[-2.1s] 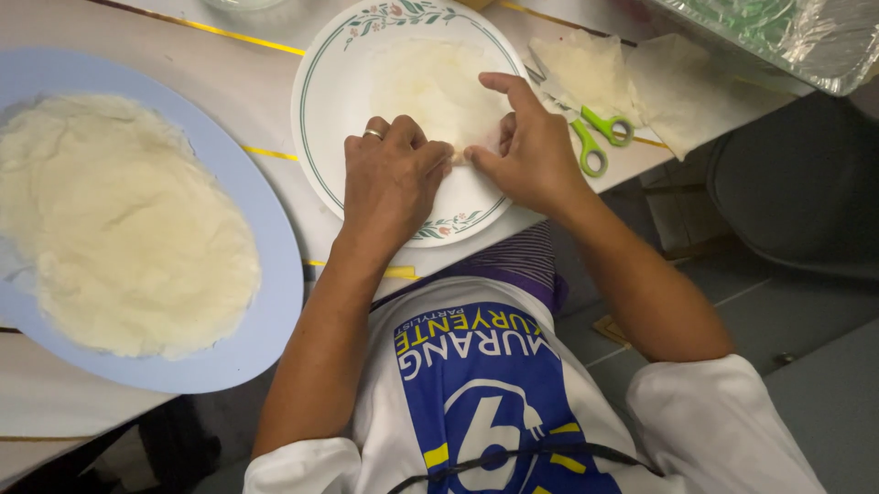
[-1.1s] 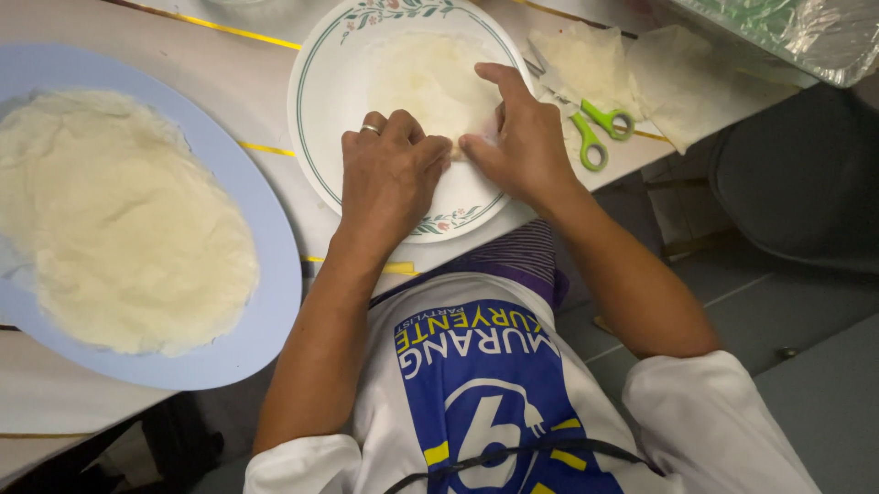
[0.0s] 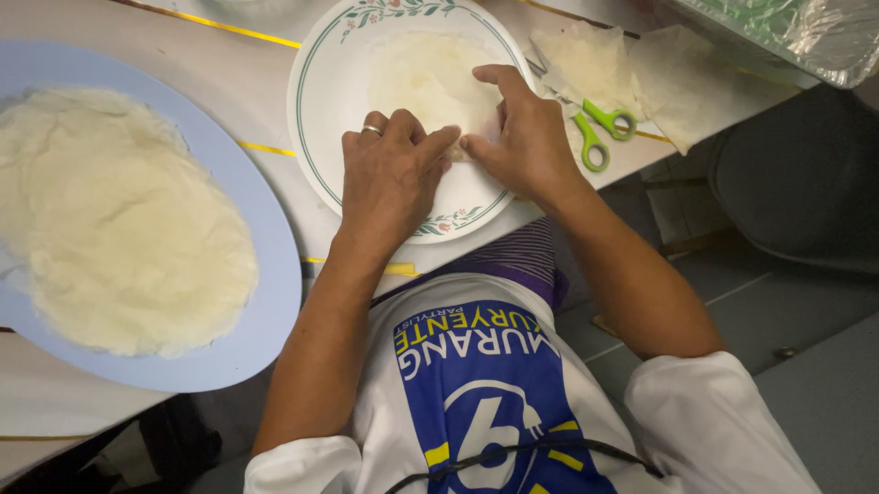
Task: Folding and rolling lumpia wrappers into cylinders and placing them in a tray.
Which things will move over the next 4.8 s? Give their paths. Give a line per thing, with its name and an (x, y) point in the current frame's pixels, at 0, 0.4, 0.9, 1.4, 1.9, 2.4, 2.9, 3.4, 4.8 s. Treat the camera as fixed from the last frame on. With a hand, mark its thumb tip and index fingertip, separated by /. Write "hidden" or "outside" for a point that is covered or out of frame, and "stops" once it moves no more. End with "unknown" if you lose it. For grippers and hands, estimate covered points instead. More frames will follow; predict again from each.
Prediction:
left hand: (441, 156)/(452, 135) (445, 153)/(452, 149) stops
right hand: (470, 142)/(475, 75) (473, 150)/(479, 84) (475, 153)/(476, 89) (472, 153)/(478, 84) (455, 166)/(460, 102) (458, 164)/(480, 83) (477, 115)/(503, 61) (468, 88)/(510, 21) (462, 88)/(472, 80)

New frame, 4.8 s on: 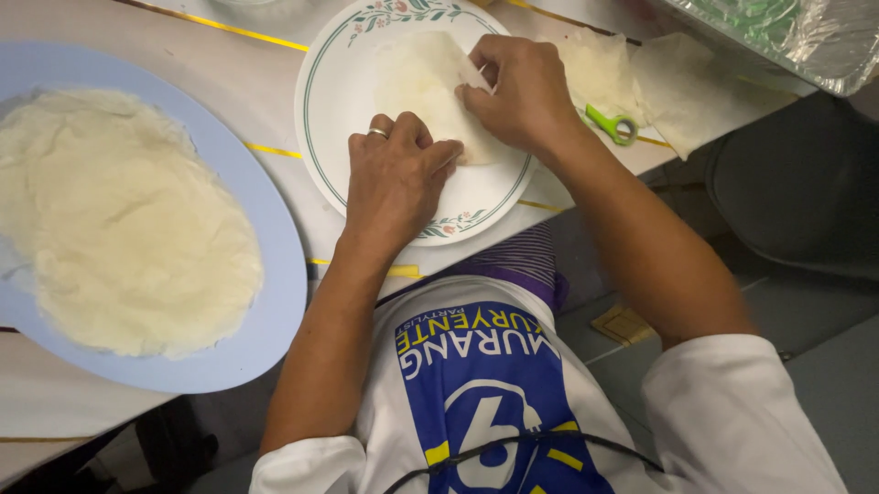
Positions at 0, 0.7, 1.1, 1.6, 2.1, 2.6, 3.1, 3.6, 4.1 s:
left hand: (447, 158)/(456, 151) (449, 157)/(455, 150) (449, 158)/(456, 148) (450, 159)/(456, 151) (449, 158)/(454, 154) (445, 155)/(439, 164) (442, 167)/(438, 159) (442, 169)/(447, 113) (444, 159)/(452, 154)
right hand: (467, 91)/(477, 83) (471, 118)/(503, 120) (466, 113)/(497, 121) (482, 157)/(487, 121) (476, 151)/(476, 93) (466, 179)/(466, 98) (469, 156)/(462, 108) (463, 146)/(458, 105) (471, 88)/(453, 4)

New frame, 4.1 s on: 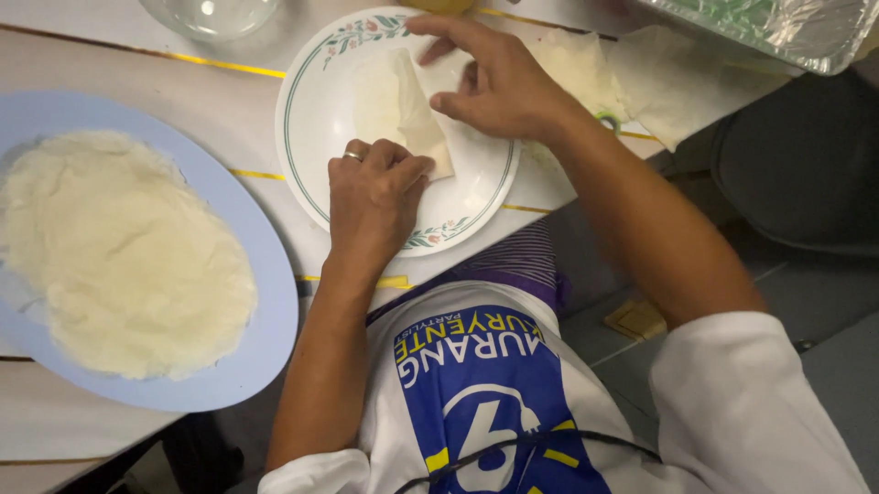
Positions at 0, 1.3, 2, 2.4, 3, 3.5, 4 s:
right hand: (438, 103)/(410, 26) (421, 100)/(422, 57) (422, 91)/(386, 48) (417, 71)/(392, 47) (424, 46)/(397, 4) (427, 104)/(437, 107) (430, 97)/(429, 66)

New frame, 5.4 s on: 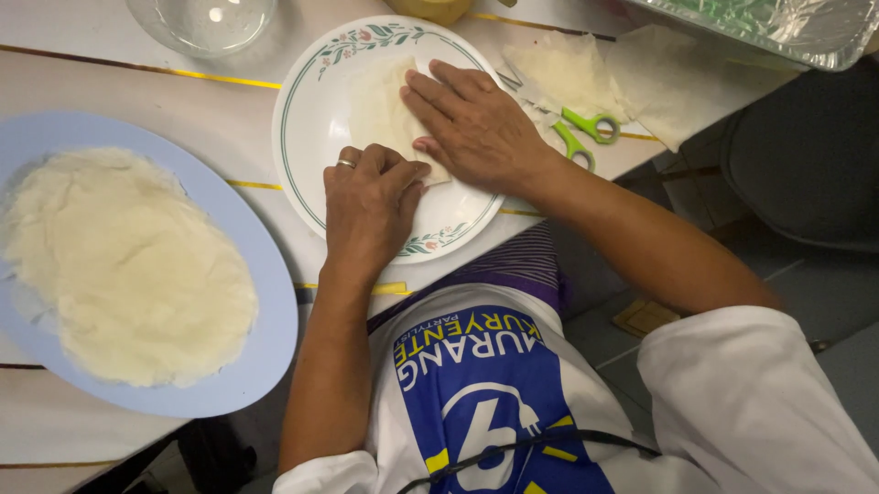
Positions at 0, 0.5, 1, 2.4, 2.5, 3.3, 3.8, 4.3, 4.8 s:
left hand: (421, 182)/(424, 169) (421, 186)/(423, 167) (420, 187)/(415, 161) (415, 185)/(420, 172) (417, 184)/(421, 174) (419, 186)/(420, 169) (415, 185)/(420, 175) (417, 194)/(419, 175) (383, 197)/(384, 173)
right hand: (414, 142)/(405, 92) (425, 153)/(413, 129) (422, 155)/(419, 141) (435, 164)/(419, 158) (433, 159)/(420, 154) (417, 131)/(416, 86) (425, 145)/(411, 145) (422, 157)/(403, 153) (412, 189)/(402, 170)

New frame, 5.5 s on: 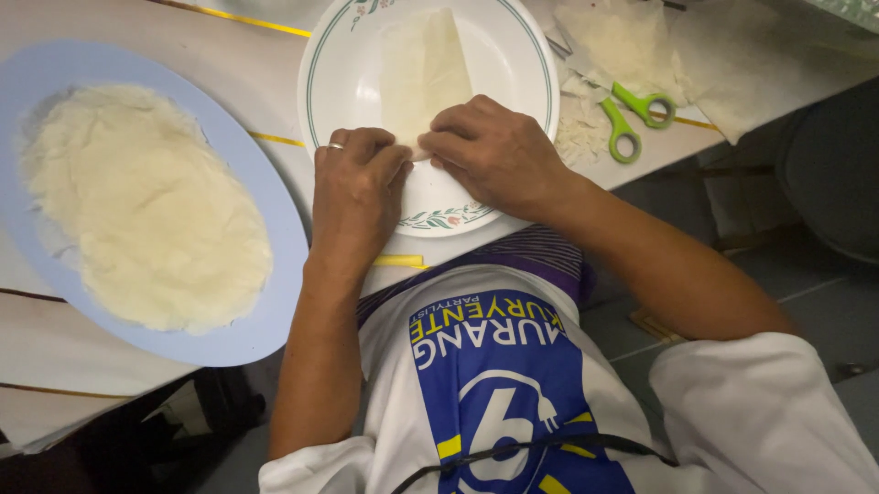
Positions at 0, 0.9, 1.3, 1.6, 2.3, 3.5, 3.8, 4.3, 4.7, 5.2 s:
left hand: (402, 162)/(406, 154) (395, 160)/(402, 156) (403, 158)/(407, 144) (409, 153)/(387, 109) (419, 153)/(402, 106) (428, 166)/(424, 132) (432, 173)/(426, 135) (430, 182)/(423, 143) (444, 192)/(437, 153) (427, 168)/(429, 132)
right hand: (434, 151)/(430, 144) (439, 150)/(426, 144) (439, 150)/(432, 143) (440, 152)/(436, 145) (444, 154)/(434, 145) (416, 113)/(420, 87) (419, 122)/(415, 78) (424, 121)/(419, 77) (412, 118)/(413, 67) (422, 107)/(418, 62)

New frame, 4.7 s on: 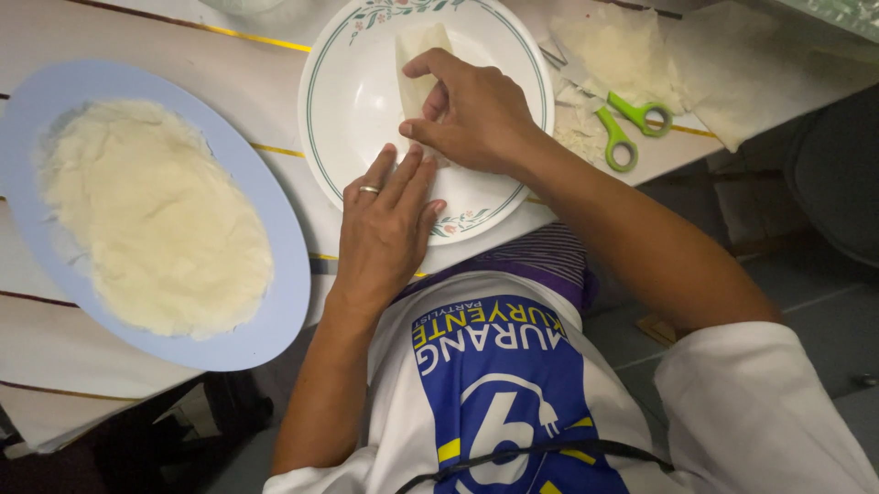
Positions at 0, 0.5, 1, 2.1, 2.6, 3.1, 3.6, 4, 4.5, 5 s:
left hand: (439, 200)/(431, 162) (422, 177)/(422, 142) (452, 203)/(428, 151) (454, 204)/(431, 151) (460, 204)/(430, 153) (463, 193)/(430, 148) (470, 191)/(439, 135) (475, 196)/(452, 121) (471, 198)/(449, 136) (470, 198)/(448, 136)
right hand: (406, 129)/(408, 79) (416, 118)/(412, 74) (416, 122)/(411, 64) (446, 86)/(438, 61) (414, 92)/(429, 53) (413, 85)/(431, 49) (432, 47)/(427, 48) (448, 37)/(427, 44) (454, 13)/(435, 9) (442, 6)/(437, 9)

